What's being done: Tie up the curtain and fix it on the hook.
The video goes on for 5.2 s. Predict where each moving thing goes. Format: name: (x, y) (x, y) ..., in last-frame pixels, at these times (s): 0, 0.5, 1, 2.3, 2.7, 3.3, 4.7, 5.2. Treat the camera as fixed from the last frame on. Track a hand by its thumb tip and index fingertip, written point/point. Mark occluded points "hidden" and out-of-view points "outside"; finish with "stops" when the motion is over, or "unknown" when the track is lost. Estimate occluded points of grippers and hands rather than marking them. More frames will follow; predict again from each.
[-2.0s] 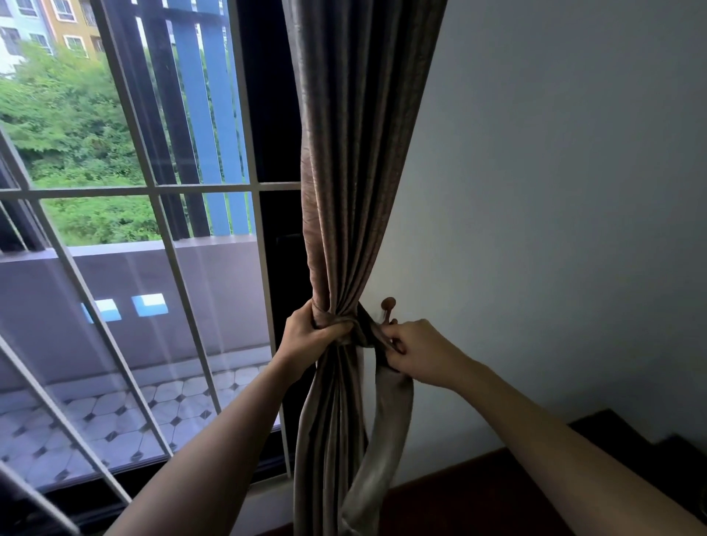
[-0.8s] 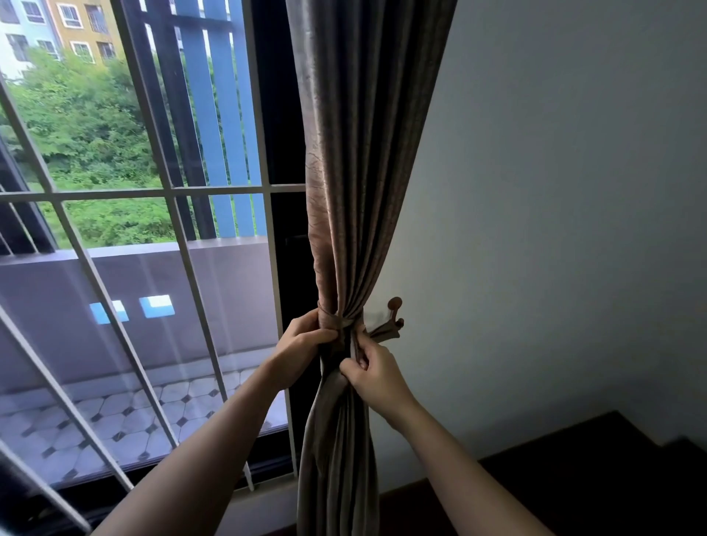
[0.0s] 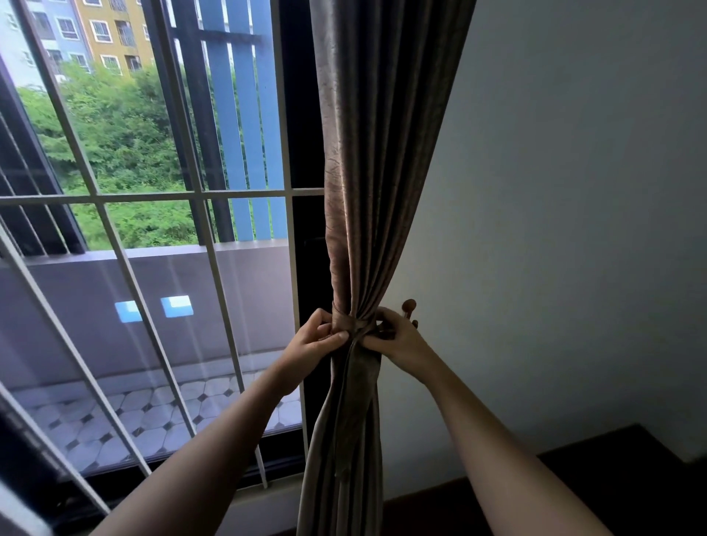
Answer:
brown pleated curtain: (367, 227) (366, 227) (386, 227) (478, 232) (485, 235) (509, 235) (511, 240) (505, 242)
brown fabric tieback: (358, 359) (348, 361) (352, 359) (424, 346) (417, 350) (435, 350) (442, 358) (439, 360)
left hand: (348, 338)/(342, 332) (345, 356)/(334, 362) (344, 354)/(335, 357) (428, 324)/(421, 325) (432, 329)/(421, 324) (386, 337)/(381, 342) (414, 317)/(415, 311) (411, 320)/(415, 314)
right hand: (358, 340)/(362, 313) (352, 336)/(361, 319) (352, 314)/(361, 308) (421, 337)/(440, 313) (425, 323)/(442, 317) (450, 317)/(467, 317) (457, 321)/(470, 329) (453, 325)/(466, 331)

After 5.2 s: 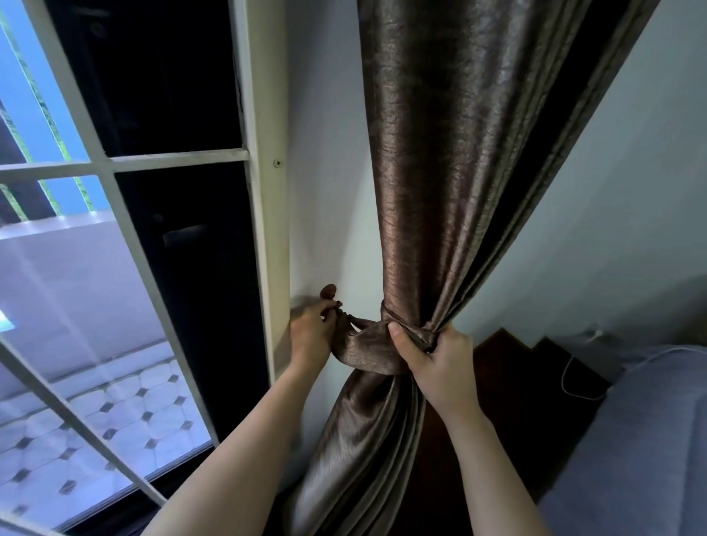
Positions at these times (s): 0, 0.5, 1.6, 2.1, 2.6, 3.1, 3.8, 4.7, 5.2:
brown pleated curtain: (444, 216) (444, 218) (386, 223) (313, 208) (293, 185) (293, 195) (304, 233) (299, 229) (290, 238)
brown fabric tieback: (370, 348) (371, 351) (339, 368) (301, 360) stops
left hand: (333, 311)/(336, 301) (338, 313)/(337, 303) (297, 325)/(310, 312) (289, 258)/(282, 246) (247, 255)/(240, 227) (267, 276)/(264, 300) (298, 430)/(290, 420) (309, 409)/(293, 410) (283, 424)/(275, 442)
right hand: (395, 327)/(406, 327) (397, 327)/(406, 326) (337, 361)/(358, 339) (351, 273)/(342, 245) (335, 196)/(329, 163) (307, 152)/(326, 122) (325, 420)/(329, 399) (318, 396)/(322, 389) (314, 398)/(318, 395)

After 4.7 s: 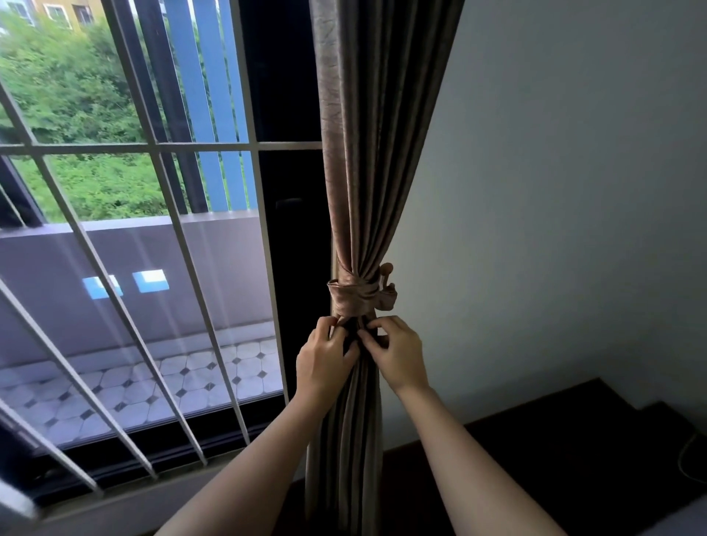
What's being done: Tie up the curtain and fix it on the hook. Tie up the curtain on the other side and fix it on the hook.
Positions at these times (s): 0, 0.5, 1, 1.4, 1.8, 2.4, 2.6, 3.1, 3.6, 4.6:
left hand: (354, 344)/(342, 343) (332, 343)/(324, 352) (328, 361)/(327, 326) (329, 357)/(331, 327) (329, 298)/(338, 288) (319, 283)/(332, 272) (300, 270)/(312, 262) (82, 267)/(95, 265) outside unknown
right hand: (361, 331)/(366, 330) (359, 334)/(362, 333) (367, 363)/(363, 358) (364, 356)/(359, 342) (349, 265)/(364, 256) (351, 272)/(374, 258) (351, 278)/(367, 275) (117, 286)/(124, 276) outside unknown

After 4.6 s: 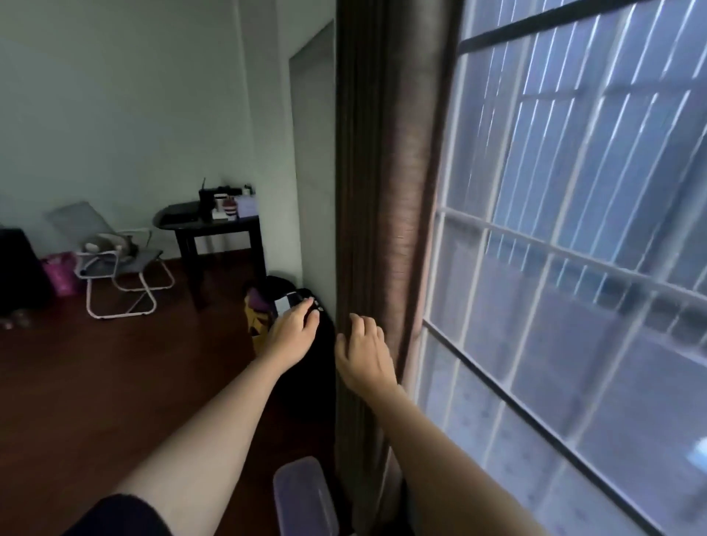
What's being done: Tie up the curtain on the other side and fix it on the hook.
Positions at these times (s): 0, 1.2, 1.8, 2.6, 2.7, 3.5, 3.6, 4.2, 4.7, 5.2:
brown pleated curtain: (384, 221) (428, 179) (416, 171) (402, 180) (402, 188) (400, 206) (404, 210) (405, 206) (406, 213) (397, 209)
left hand: (313, 306)/(308, 294) (353, 143)/(356, 133) (344, 130)/(349, 125) (340, 203)/(348, 201) (341, 202)/(350, 198) (327, 204)/(363, 210) (343, 218)/(368, 212) (343, 221)/(361, 203) (345, 233)/(371, 217) (352, 224)/(356, 218)
right hand: (338, 328)/(350, 308) (360, 169)/(377, 139) (351, 158)/(364, 138) (342, 250)/(349, 234) (345, 254)/(355, 240) (341, 278)/(360, 263) (335, 278)/(356, 264) (360, 242)/(370, 229) (337, 278)/(356, 259) (350, 243)/(360, 231)

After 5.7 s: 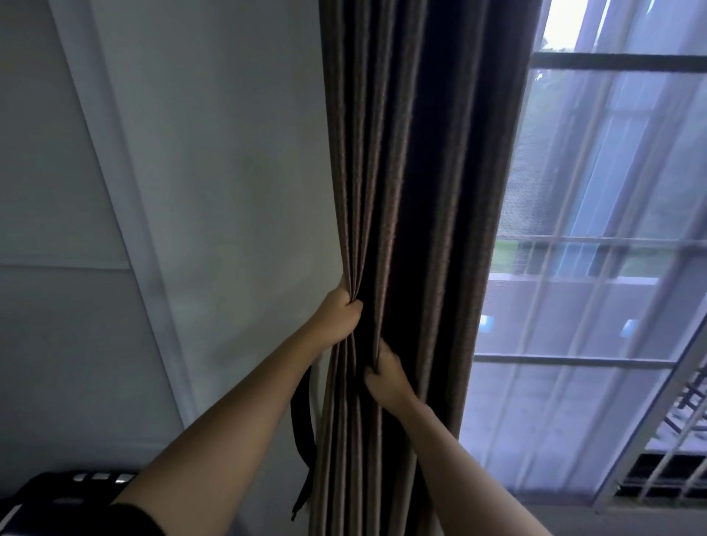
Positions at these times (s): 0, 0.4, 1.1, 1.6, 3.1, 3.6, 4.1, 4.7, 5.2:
brown pleated curtain: (409, 254) (412, 257) (401, 251) (411, 246) (385, 244) (380, 241) (376, 241) (387, 238) (388, 241)
left hand: (358, 302)/(365, 268) (385, 316)/(388, 304) (362, 300)/(366, 269) (376, 310)/(389, 301) (379, 304)/(384, 288) (389, 299)/(380, 279) (372, 310)/(378, 285) (370, 314)/(381, 299) (369, 316)/(385, 297)
right hand: (368, 369)/(360, 323) (355, 382)/(358, 331) (411, 251)/(442, 217) (370, 366)/(375, 315) (385, 361)/(369, 316) (367, 353)/(354, 320) (367, 318)/(397, 284) (377, 319)/(382, 293) (377, 316)/(389, 305)

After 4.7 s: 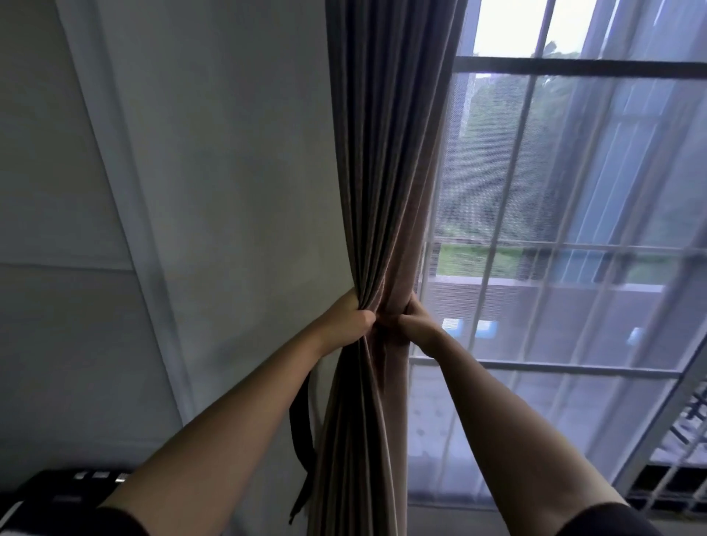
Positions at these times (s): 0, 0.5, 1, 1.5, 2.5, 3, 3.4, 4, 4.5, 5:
brown pleated curtain: (387, 243) (388, 246) (395, 245) (399, 246) (380, 271) (376, 293) (358, 293) (347, 289) (335, 291) (320, 289)
brown fabric tieback: (300, 431) (300, 431) (300, 431) (300, 431) (300, 431) (300, 431) (288, 400) (222, 412) (198, 448) (220, 508)
left hand: (368, 319)/(380, 303) (368, 320)/(384, 302) (388, 321)/(387, 274) (404, 325)/(389, 288) (361, 272)/(390, 282) (291, 377)/(295, 380) (306, 383)/(290, 383) (277, 396)/(263, 400) (299, 384)/(301, 383) (321, 399)/(312, 409)
right hand: (376, 323)/(381, 297) (376, 321)/(388, 309) (355, 381)/(375, 315) (354, 347)/(380, 322) (357, 354)/(367, 341) (357, 359)/(363, 344) (340, 354)/(344, 343) (328, 355)/(335, 349) (314, 366)/(321, 362) (293, 352)/(305, 357)

